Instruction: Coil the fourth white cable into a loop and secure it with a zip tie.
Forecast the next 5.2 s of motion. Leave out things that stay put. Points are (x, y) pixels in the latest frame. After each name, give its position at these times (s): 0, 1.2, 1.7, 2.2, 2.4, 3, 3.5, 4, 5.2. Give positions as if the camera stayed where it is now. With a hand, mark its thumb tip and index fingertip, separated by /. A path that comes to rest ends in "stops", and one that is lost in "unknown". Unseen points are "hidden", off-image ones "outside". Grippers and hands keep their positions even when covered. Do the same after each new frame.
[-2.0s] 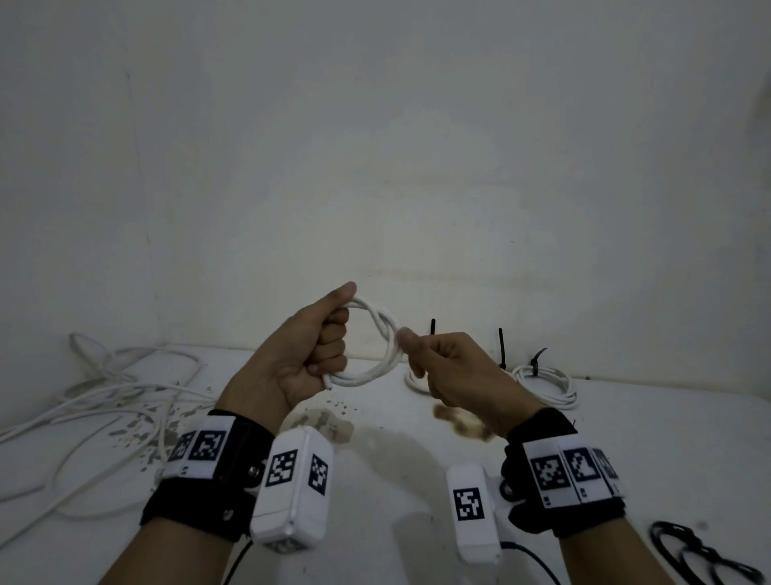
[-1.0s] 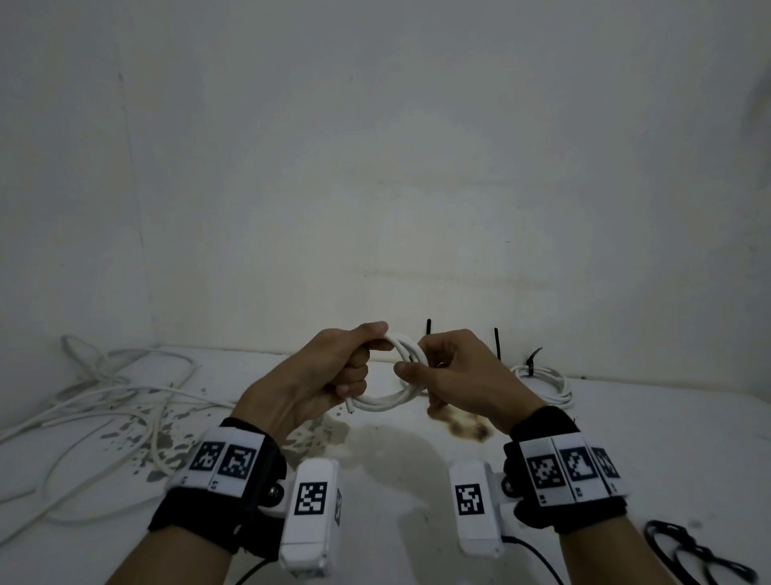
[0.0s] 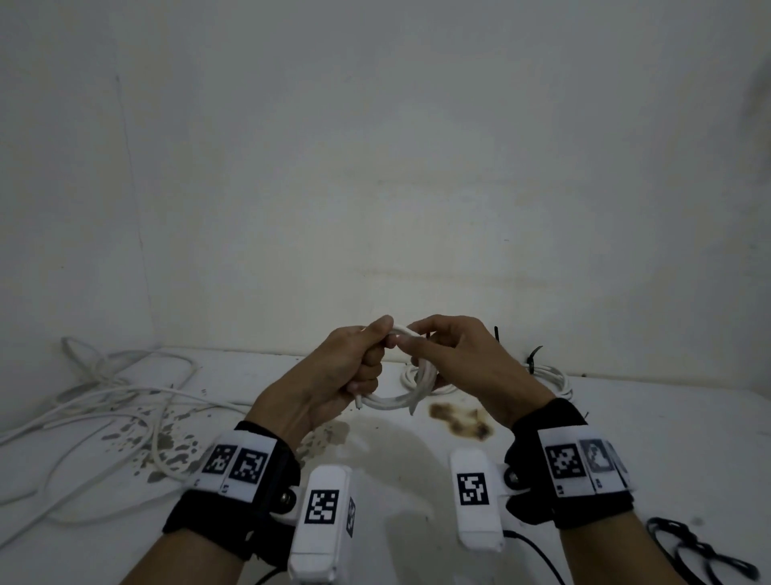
white cable: (398, 368) (408, 366) (408, 374) (410, 388) (415, 403) (572, 465) (634, 502) (629, 497) (371, 401)
black zip tie: hidden hidden hidden hidden hidden hidden (728, 562) (735, 480) (374, 348)
left hand: (387, 315)/(391, 344) (389, 308)/(388, 338) (392, 319)/(397, 349) (396, 339)/(412, 363) (403, 351)/(404, 377) (567, 390)/(550, 433) (622, 431)/(637, 476) (609, 422)/(609, 462) (375, 346)/(369, 362)
right hand: (402, 340)/(404, 343) (411, 312)/(400, 343) (416, 317)/(409, 352) (417, 329)/(404, 365) (448, 342)/(440, 371) (701, 557)/outside outside (738, 461)/(751, 471) (364, 371)/(367, 366)

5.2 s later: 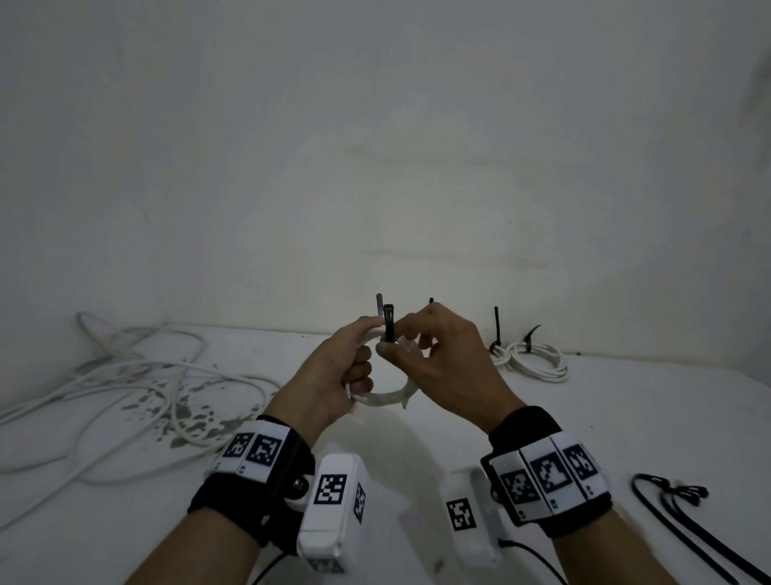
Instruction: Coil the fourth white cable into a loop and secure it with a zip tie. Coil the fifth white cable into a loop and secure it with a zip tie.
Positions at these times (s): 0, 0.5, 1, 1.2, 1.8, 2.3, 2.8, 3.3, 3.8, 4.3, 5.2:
white cable: (383, 374) (391, 365) (382, 368) (378, 368) (380, 362) (381, 358) (403, 372) (392, 346) (423, 361) (444, 332) (435, 341)
black zip tie: (388, 323) (407, 326) (403, 330) (400, 331) (401, 349) (391, 327) (422, 324) (389, 309) (419, 324) (444, 311) (434, 315)
left hand: (387, 323)/(381, 337) (392, 331)/(399, 348) (388, 327)/(401, 322) (386, 327)/(399, 325) (400, 321)/(405, 335) (375, 313)/(383, 327) (384, 323)/(401, 331) (348, 311)/(379, 326) (373, 343)/(392, 356) (415, 340)/(414, 333) (350, 332)/(348, 335)
right hand: (379, 345)/(382, 341) (413, 306)/(411, 302) (411, 299)/(403, 288) (412, 302)/(402, 293) (404, 316)/(403, 324) (386, 320)/(396, 336) (427, 278)/(440, 303) (391, 344)/(415, 302) (434, 375)/(436, 376) (446, 348)/(455, 347) (402, 353)/(397, 357)

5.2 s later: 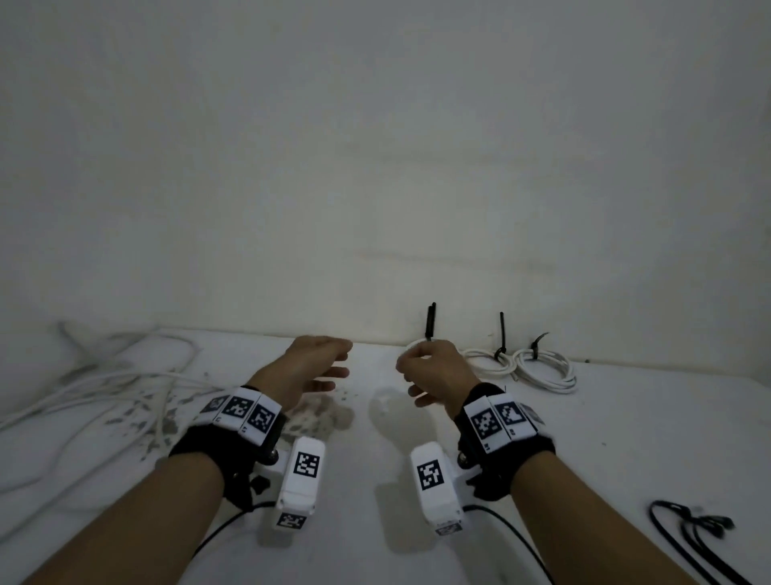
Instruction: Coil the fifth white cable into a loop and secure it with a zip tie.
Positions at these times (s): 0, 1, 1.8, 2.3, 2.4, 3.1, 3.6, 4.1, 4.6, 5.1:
white cable: (139, 396) (165, 340) (297, 139) (336, 77) (347, 76) (349, 176) (345, 225) (381, 307) (413, 323) (417, 326)
left hand: (350, 341)/(348, 344) (163, 385)/(164, 429) (222, 223)/(155, 255) (246, 254)/(215, 288) (232, 259)/(220, 284) (229, 288)/(249, 292) (278, 270)/(285, 258) (372, 299)/(394, 312) (414, 304)/(405, 345) (415, 300)/(382, 345)
right hand: (405, 365)/(399, 369) (174, 324)/(188, 326) (375, 69)/(406, 163) (430, 22)/(433, 44) (433, 32)/(458, 86) (422, 129)/(490, 118) (409, 281)/(425, 301) (355, 392)/(373, 393) (416, 297)/(467, 320) (444, 273)/(483, 317)

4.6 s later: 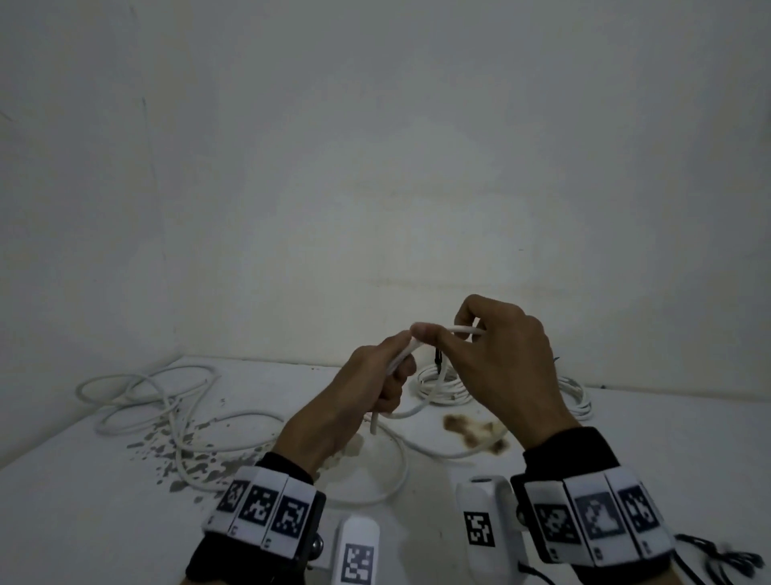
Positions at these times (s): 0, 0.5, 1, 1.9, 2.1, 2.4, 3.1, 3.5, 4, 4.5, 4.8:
white cable: (410, 347) (413, 351) (389, 362) (438, 339) (412, 350) (386, 356) (365, 353) (367, 347) (353, 352) (345, 347) (355, 343)
left hand: (411, 329)/(402, 369) (411, 325)/(379, 369) (360, 305)/(342, 356) (421, 325)/(380, 358) (392, 327)/(354, 358) (366, 329)/(330, 358) (329, 312)/(298, 350) (329, 313)/(307, 353) (302, 312)/(277, 348) (301, 307)/(274, 343) (318, 303)/(292, 341)
right hand: (409, 322)/(461, 344) (437, 299)/(476, 341) (428, 345)/(414, 348) (447, 341)/(463, 351) (435, 353)/(443, 364) (456, 337)/(441, 338) (472, 315)/(491, 315) (405, 341)/(405, 353) (494, 327)/(483, 341) (450, 349)/(475, 292) (373, 392)/(372, 360)

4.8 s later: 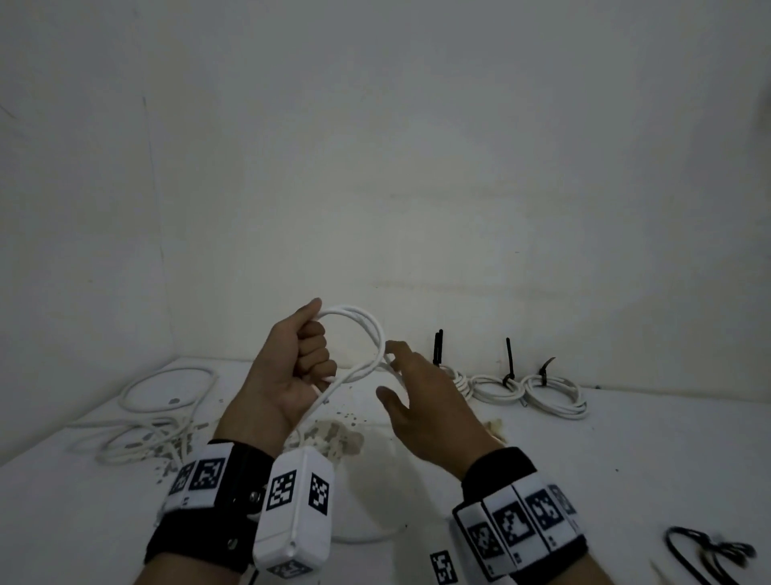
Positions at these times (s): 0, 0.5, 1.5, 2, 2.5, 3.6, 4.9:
white cable: (359, 340) (329, 346) (355, 330) (317, 321) (324, 318) (325, 338) (405, 370)
left hand: (322, 301)/(298, 337) (270, 304)/(252, 337) (318, 273)/(307, 316) (257, 285)/(259, 310) (255, 283)/(267, 310) (301, 292)/(306, 304) (388, 311)/(398, 336)
right hand: (376, 389)/(375, 358) (508, 361)/(497, 368) (343, 412)/(356, 391) (406, 370)/(425, 405) (424, 361)/(439, 376) (354, 406)/(344, 400) (414, 318)/(411, 348)

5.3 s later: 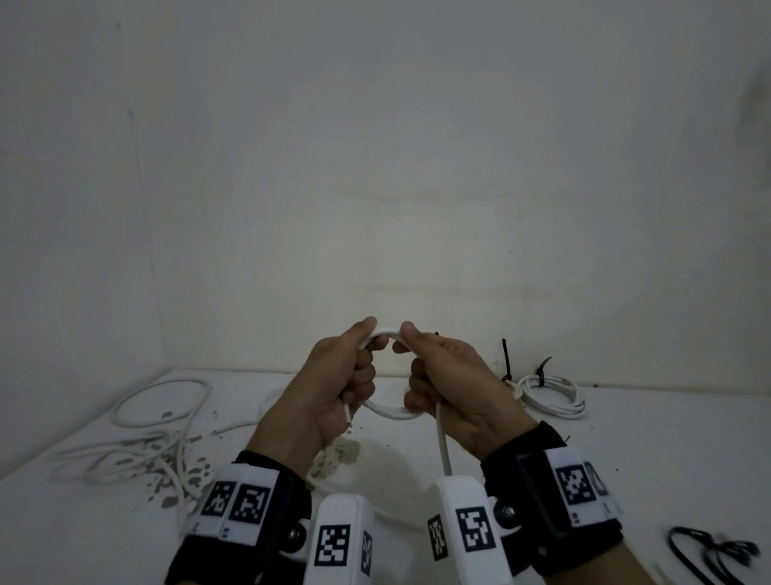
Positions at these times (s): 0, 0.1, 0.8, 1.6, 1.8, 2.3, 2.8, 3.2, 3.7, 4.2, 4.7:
white cable: (392, 374) (386, 372) (371, 363) (412, 368) (404, 366) (385, 364) (379, 363) (356, 367) (309, 355) (302, 353) (279, 346)
left hand: (373, 315)/(381, 345) (370, 309)/(370, 346) (346, 304)/(330, 342) (380, 308)/(373, 357) (373, 308)/(374, 361) (333, 302)/(360, 357) (327, 316)/(343, 354) (307, 335)/(320, 366) (249, 330)/(260, 349) (236, 330)/(254, 346) (219, 326)/(245, 343)
right hand: (401, 325)/(391, 350) (398, 328)/(383, 351) (443, 362)/(441, 377) (429, 357)/(423, 367) (421, 344)/(403, 369) (390, 395)/(394, 380) (415, 380)/(421, 380) (482, 307)/(492, 341) (486, 321)/(478, 284) (506, 279)/(494, 263) (403, 330)/(414, 345)

